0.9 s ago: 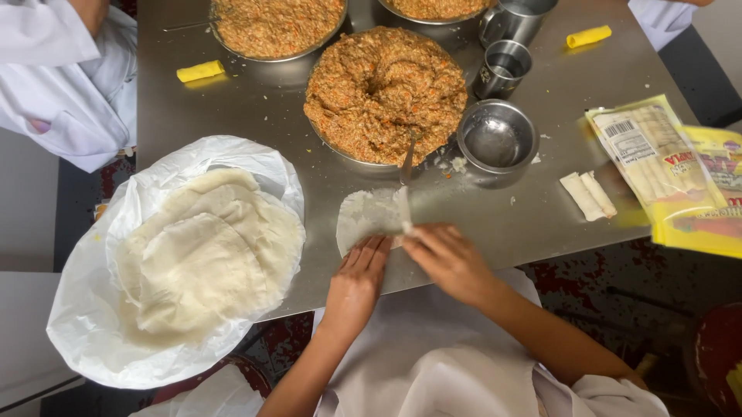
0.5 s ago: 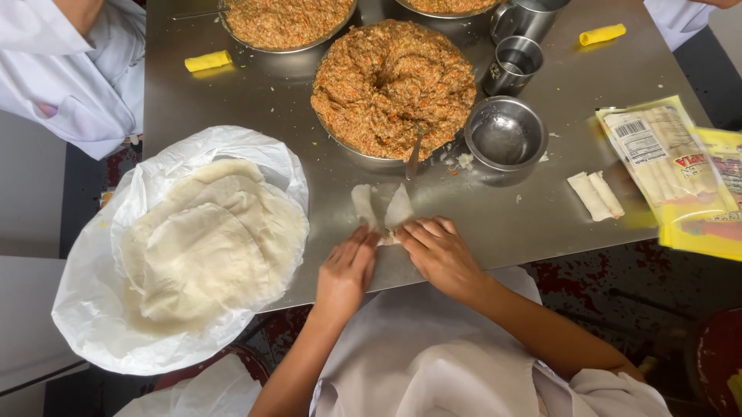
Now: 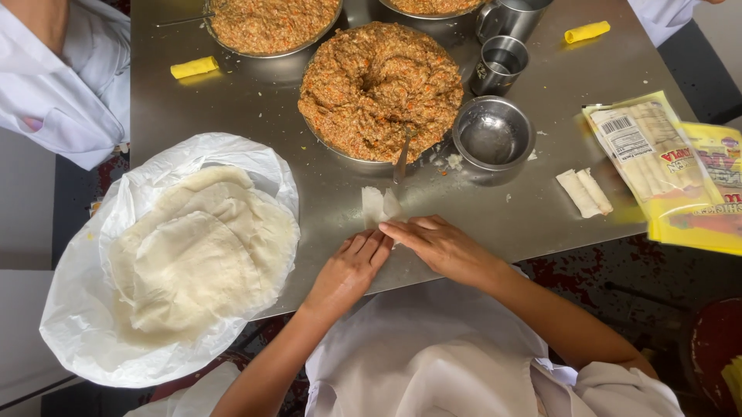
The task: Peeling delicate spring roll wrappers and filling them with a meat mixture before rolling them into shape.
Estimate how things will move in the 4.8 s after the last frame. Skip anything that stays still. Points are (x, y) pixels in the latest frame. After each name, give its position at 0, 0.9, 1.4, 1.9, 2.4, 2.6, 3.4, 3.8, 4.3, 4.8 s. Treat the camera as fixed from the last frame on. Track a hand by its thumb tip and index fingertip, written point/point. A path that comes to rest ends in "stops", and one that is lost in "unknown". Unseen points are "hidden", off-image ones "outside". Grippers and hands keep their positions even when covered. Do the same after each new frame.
white filled spring roll: (381, 218) (388, 233) (387, 219) (384, 210) (403, 256) (394, 263) (540, 197) stops
thin round spring roll wrapper: hidden hidden hidden hidden hidden hidden (177, 262) (369, 268) (385, 245) (388, 247)
metal spoon: (402, 158) (402, 158) (402, 158) (402, 158) (402, 158) (402, 158) (402, 158) (402, 158) (402, 158) (416, 145)
left hand: (384, 251)/(390, 237) (376, 229)/(384, 225) (376, 225)/(379, 221) (369, 220)/(379, 209) (395, 270)/(395, 248) (383, 267)/(381, 261) (211, 280)/(204, 271) (293, 274)/(329, 241) (323, 259)/(342, 247) (375, 298)/(387, 288)
right hand: (411, 243)/(382, 225) (401, 225)/(389, 219) (402, 220)/(390, 211) (390, 216)/(385, 206) (405, 247)/(388, 234) (404, 271)/(386, 252) (480, 237)/(470, 227) (404, 266)/(394, 245) (426, 296)/(396, 264) (420, 146)/(423, 155)

